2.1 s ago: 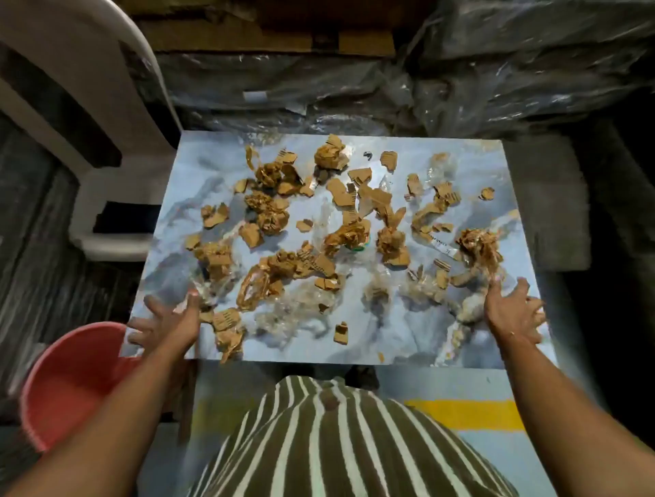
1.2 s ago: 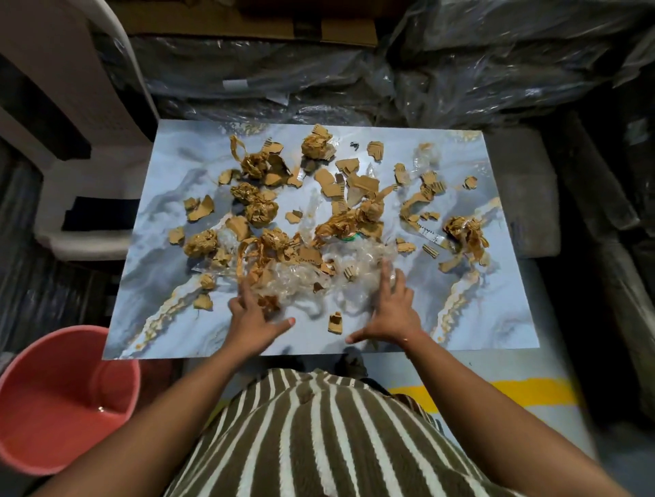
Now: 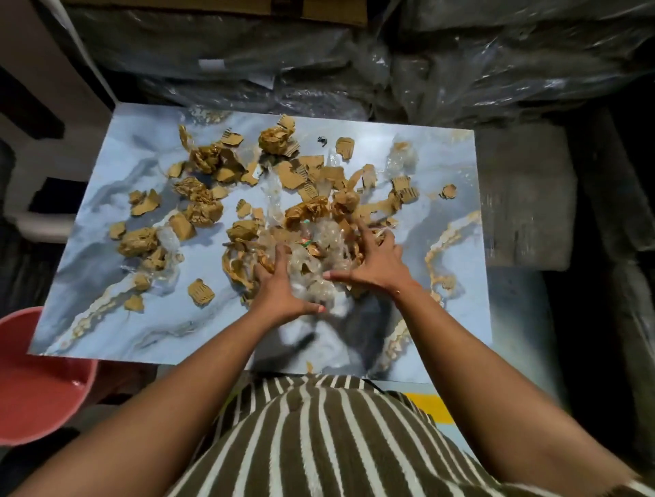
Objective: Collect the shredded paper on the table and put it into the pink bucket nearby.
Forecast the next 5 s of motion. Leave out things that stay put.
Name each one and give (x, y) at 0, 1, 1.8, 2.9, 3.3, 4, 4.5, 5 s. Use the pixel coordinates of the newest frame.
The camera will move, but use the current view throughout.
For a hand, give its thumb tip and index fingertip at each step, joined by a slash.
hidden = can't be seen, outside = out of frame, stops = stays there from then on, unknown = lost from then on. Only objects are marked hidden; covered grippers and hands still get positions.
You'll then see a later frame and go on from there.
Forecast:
bunch of clear plastic and brown paper scraps: (312, 256) (322, 241) (110, 240) outside (20, 384) (51, 372) stops
left hand: (327, 309)/(277, 237) (319, 292)/(289, 214) (129, 298)/(21, 244) outside (25, 407)/outside outside (24, 306)/outside (203, 248)/(161, 201)
right hand: (324, 274)/(356, 216) (316, 287)/(331, 219) (124, 303)/(90, 223) outside (26, 384)/outside outside (26, 295)/(10, 246) (233, 241)/(233, 195)

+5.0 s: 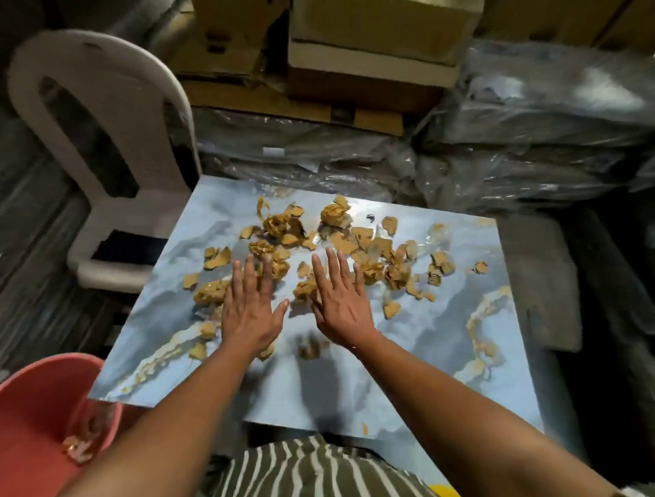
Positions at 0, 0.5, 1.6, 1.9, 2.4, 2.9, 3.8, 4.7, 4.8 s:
bunch of crumpled brown paper and cardboard scraps: (377, 262) (377, 262) (381, 263) (377, 278) (377, 291) (362, 289) (361, 290) (351, 283) (344, 284)
left hand: (286, 300)/(262, 257) (363, 270)/(346, 227) (361, 282)/(367, 219) (361, 299)/(377, 229) (337, 320)/(333, 242) (352, 333)/(326, 250) (352, 323)/(356, 257) (344, 317)/(349, 264) (338, 317)/(342, 263)
right hand: (313, 295)/(320, 256) (430, 271)/(445, 241) (413, 246)/(430, 233) (392, 268)/(408, 253) (404, 282)/(441, 247) (386, 320)/(391, 256) (367, 320)/(365, 262) (353, 316)/(349, 261) (345, 316)/(340, 260)

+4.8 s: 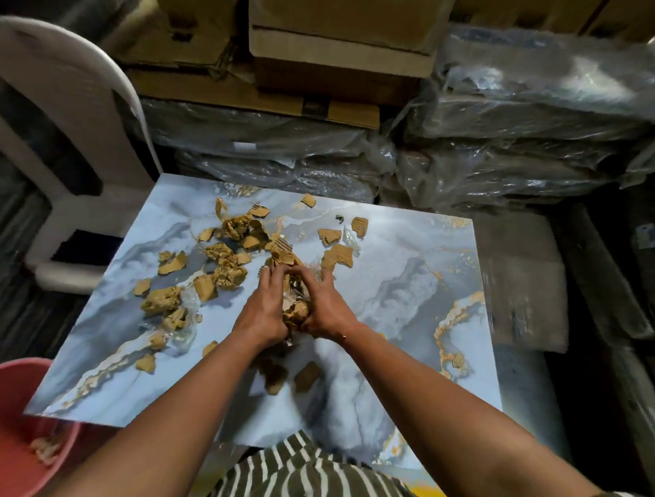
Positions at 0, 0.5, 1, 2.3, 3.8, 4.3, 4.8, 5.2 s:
bunch of crumpled brown paper and cardboard scraps: (293, 295) (253, 290) (97, 330) (50, 426) (50, 442) stops
handful of torn cardboard pieces: hidden hidden hidden hidden (284, 358) (284, 358) (284, 358) (269, 357)
left hand: (287, 330)/(292, 272) (225, 343)/(226, 275) outside outside outside (124, 347)/(84, 306) (214, 329)/(163, 322) (265, 324)/(228, 298)
right hand: (294, 329)/(290, 269) (239, 338)/(226, 273) outside outside outside (162, 343)/(177, 300) (354, 329)/(382, 311) (291, 311)/(315, 292)

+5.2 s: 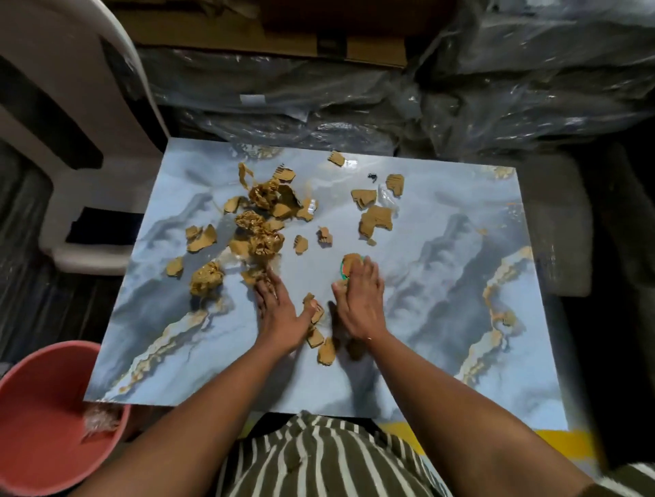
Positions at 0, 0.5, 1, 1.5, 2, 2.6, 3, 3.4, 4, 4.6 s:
clump of brown shredded paper: (258, 231) (252, 226) (248, 242) (278, 261) (279, 252) (240, 247) (137, 278) outside (10, 412) (89, 419)
handful of torn cardboard pieces: (321, 330) (311, 321) stops
left hand: (313, 298)/(269, 273) (255, 285)/(181, 258) (268, 288)/(219, 223) (277, 295)/(258, 234) (280, 281)/(258, 226) (244, 291)/(209, 232) (131, 341)/(68, 287) outside outside (40, 472)/outside
right hand: (337, 282)/(358, 260) (278, 200)/(299, 161) (259, 257)/(245, 215) (282, 284)/(270, 230) (282, 290)/(269, 223) (254, 289)/(220, 229) (124, 336)/(76, 278) outside outside (53, 433)/(6, 426)

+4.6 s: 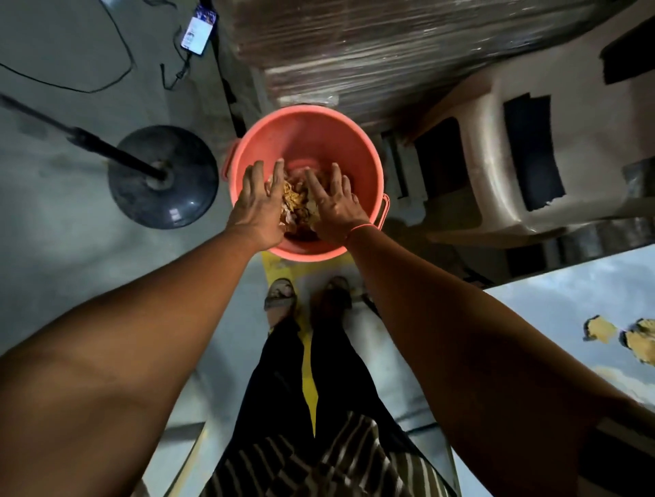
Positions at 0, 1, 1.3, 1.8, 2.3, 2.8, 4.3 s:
left hand: (280, 230)/(277, 158) (574, 316)/(624, 227) outside outside (654, 365)/outside outside outside
right hand: (317, 222)/(310, 169) (574, 326)/(647, 303) outside outside outside outside outside

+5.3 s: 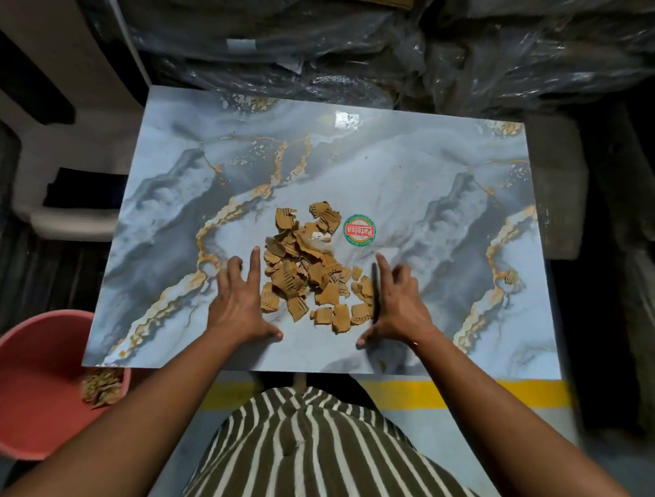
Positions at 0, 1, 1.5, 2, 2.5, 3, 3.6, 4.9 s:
handful of torn cardboard pieces: (317, 294) (308, 283) (276, 265) (177, 272) (54, 352) (65, 361) (107, 366) (107, 366)
left hand: (288, 334)/(256, 245) (305, 314)/(298, 262) (265, 302)/(257, 256) (151, 314)/(127, 272) outside outside (22, 430)/outside (196, 279)/(109, 240)
right hand: (353, 346)/(380, 254) (302, 314)/(304, 287) (258, 301)/(258, 270) (154, 315)/(143, 284) outside outside (35, 392)/(12, 368) (224, 271)/(235, 223)

